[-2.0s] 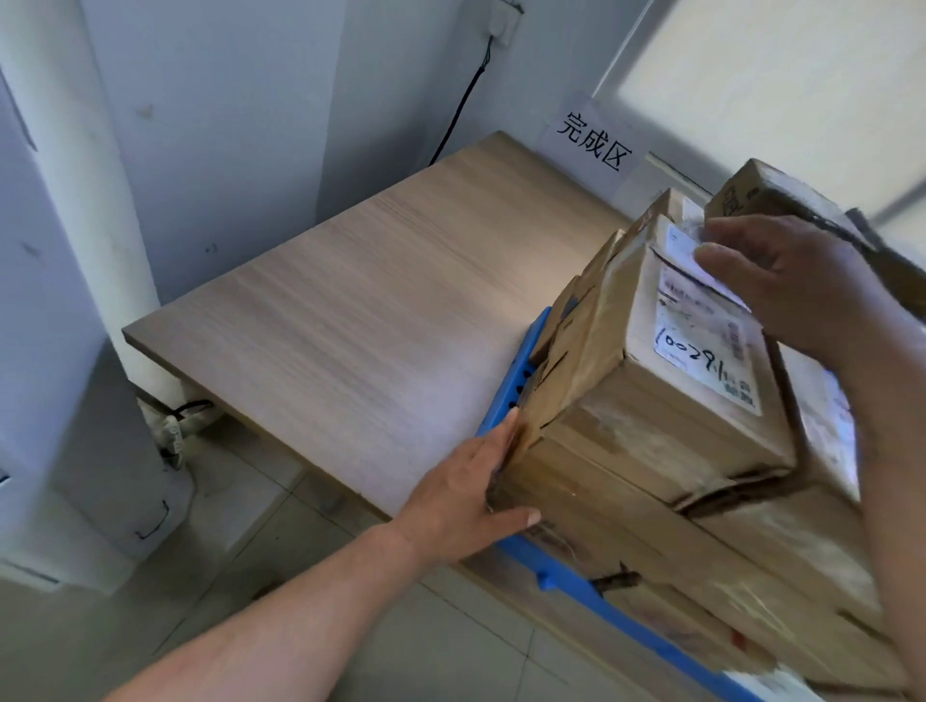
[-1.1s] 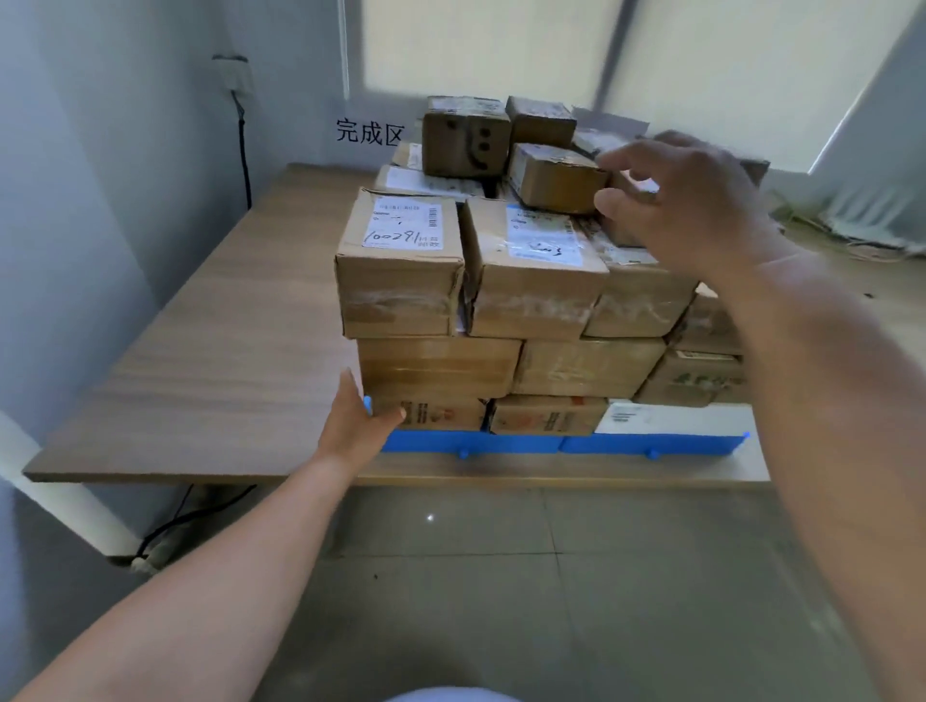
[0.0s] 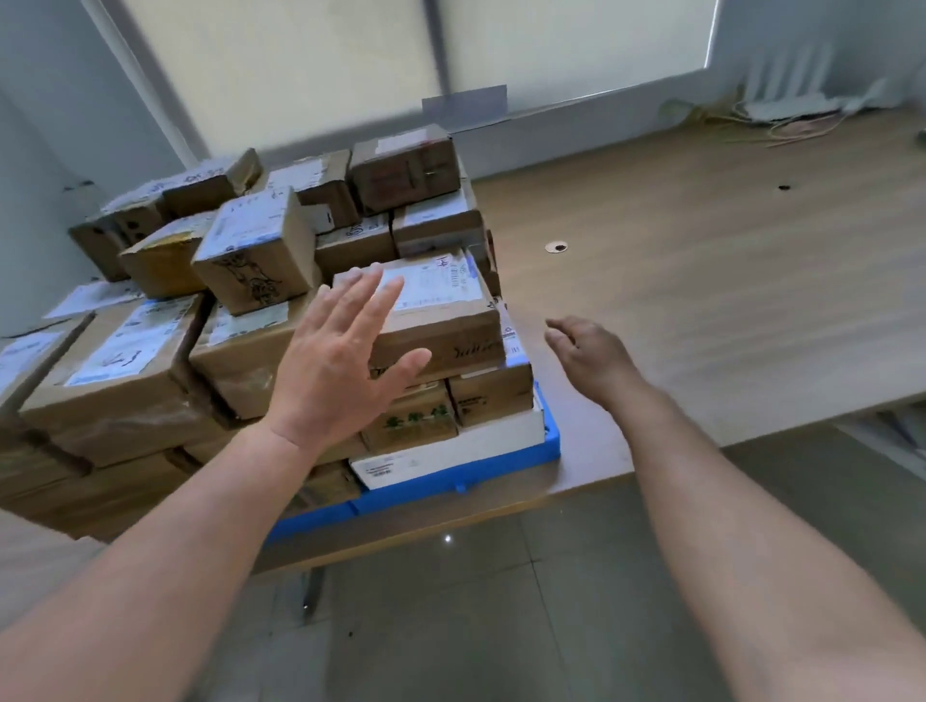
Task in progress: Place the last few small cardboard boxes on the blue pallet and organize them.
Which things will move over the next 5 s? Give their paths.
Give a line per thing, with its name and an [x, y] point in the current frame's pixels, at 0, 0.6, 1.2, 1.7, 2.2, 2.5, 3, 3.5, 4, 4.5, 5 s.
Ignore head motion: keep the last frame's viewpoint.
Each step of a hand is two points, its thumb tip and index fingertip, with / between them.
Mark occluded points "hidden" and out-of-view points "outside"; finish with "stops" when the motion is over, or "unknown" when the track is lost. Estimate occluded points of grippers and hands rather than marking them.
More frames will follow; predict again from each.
left hand: [424, 348]/[395, 276] [427, 352]/[399, 310] [435, 238]/[411, 206] [438, 240]/[409, 216] [434, 250]/[402, 216] [434, 270]/[404, 246] [417, 253]/[394, 230] [295, 305]/[282, 253] [218, 376]/[205, 317] [89, 321]/[86, 273] outside
right hand: [552, 330]/[547, 322] [525, 362]/[511, 352] [512, 310]/[504, 318] [506, 316]/[487, 319] [501, 329]/[497, 350] [506, 334]/[491, 359] [510, 321]/[501, 340] [461, 244]/[475, 225] [443, 337]/[436, 288] [332, 273]/[347, 219] [204, 337]/[286, 274]

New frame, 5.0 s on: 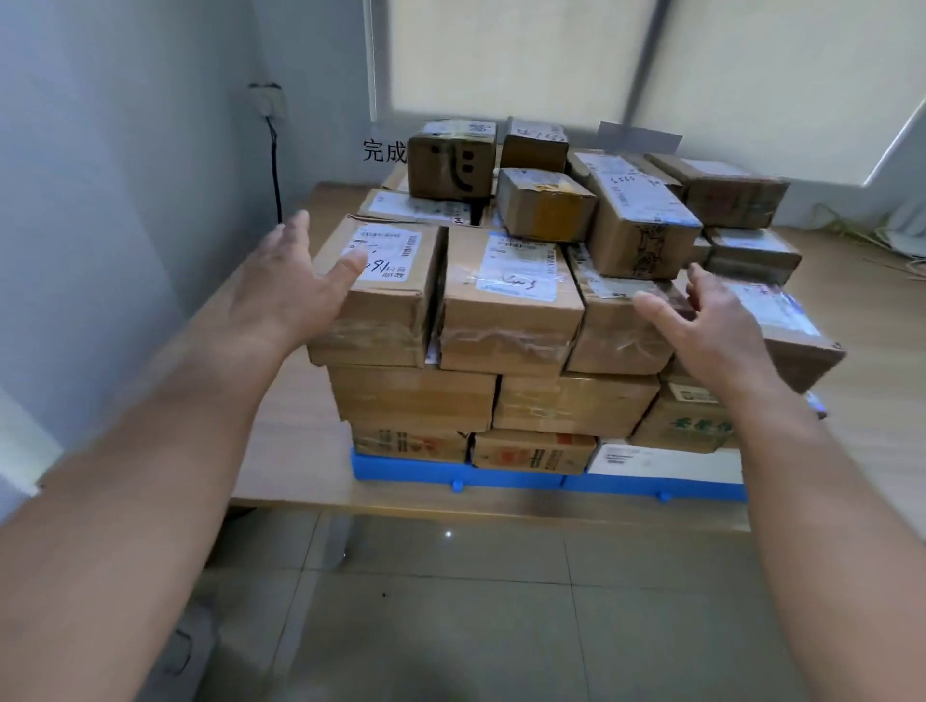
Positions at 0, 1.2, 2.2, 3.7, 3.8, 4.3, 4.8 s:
left hand: [357, 246]/[297, 206] [307, 336]/[339, 333] [381, 422]/[355, 384] [378, 458]/[365, 452] [413, 476]/[412, 468] [485, 459]/[487, 451] [536, 459]/[535, 449]
right hand: [633, 293]/[688, 260] [469, 275]/[487, 217] [397, 317]/[405, 247] [501, 457]/[511, 469] [507, 452]/[510, 461] [565, 473]/[569, 483] [610, 464]/[609, 473]

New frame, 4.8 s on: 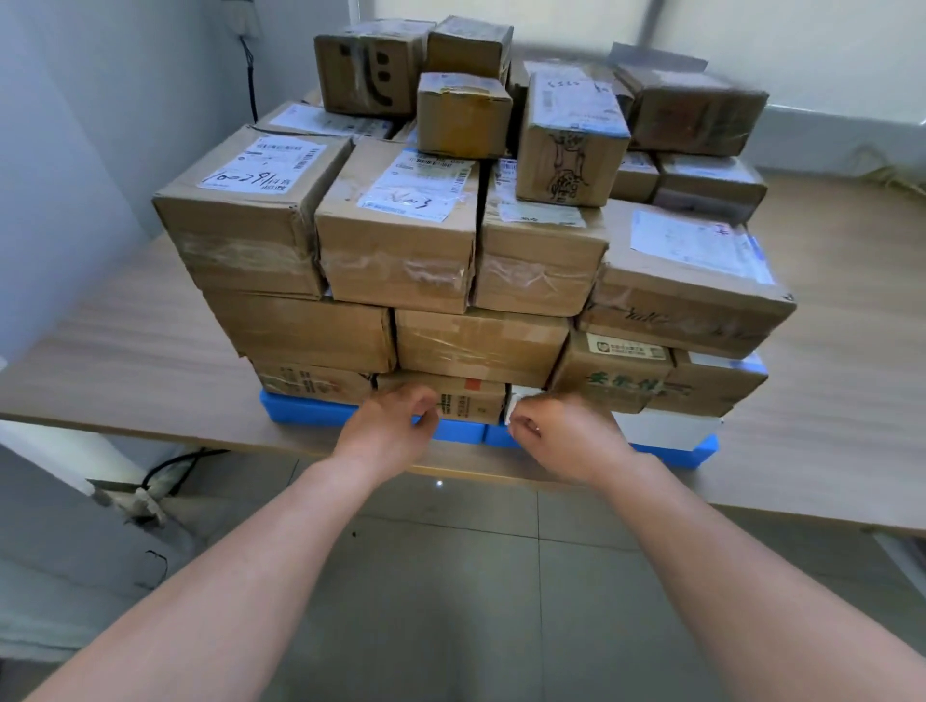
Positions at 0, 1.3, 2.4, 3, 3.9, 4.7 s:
left hand: [435, 408]/[440, 398] [625, 379]/[626, 357] [610, 347]/[608, 311] [459, 68]/[437, 28] [342, 141]/[287, 121] [350, 135]/[306, 112]
right hand: [512, 417]/[515, 427] [727, 384]/[728, 406] [812, 304]/[806, 292] [640, 96]/[637, 104] [710, 235]/[748, 246] [698, 216]/[741, 238]

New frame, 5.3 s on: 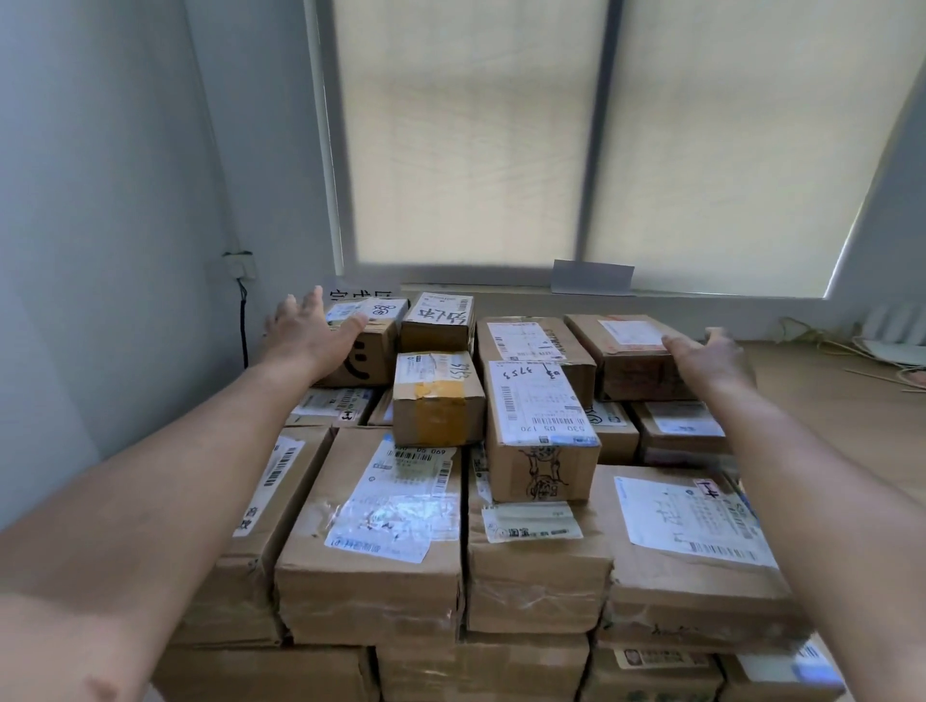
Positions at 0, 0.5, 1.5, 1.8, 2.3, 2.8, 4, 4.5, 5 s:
small cardboard box with yellow tape: [437, 397] [437, 397] [429, 409] [414, 401] stops
long cardboard box with cartoon drawing: [540, 428] [540, 428] [540, 428] [524, 428] [514, 429] stops
left hand: [359, 311]/[310, 282] [366, 322]/[341, 320] [435, 406]/[439, 362] [418, 412]/[436, 370] [400, 340]/[395, 312] [349, 340]/[328, 317] [287, 526]/[259, 487] [494, 585]/[473, 513] [521, 575]/[501, 515]
right hand: [666, 333]/[706, 332] [634, 339]/[653, 338] [543, 336]/[564, 357] [519, 381]/[532, 389] [548, 331]/[570, 354] [606, 340]/[624, 334] [406, 579]/[397, 521] [594, 566]/[605, 492] [644, 594]/[635, 524]

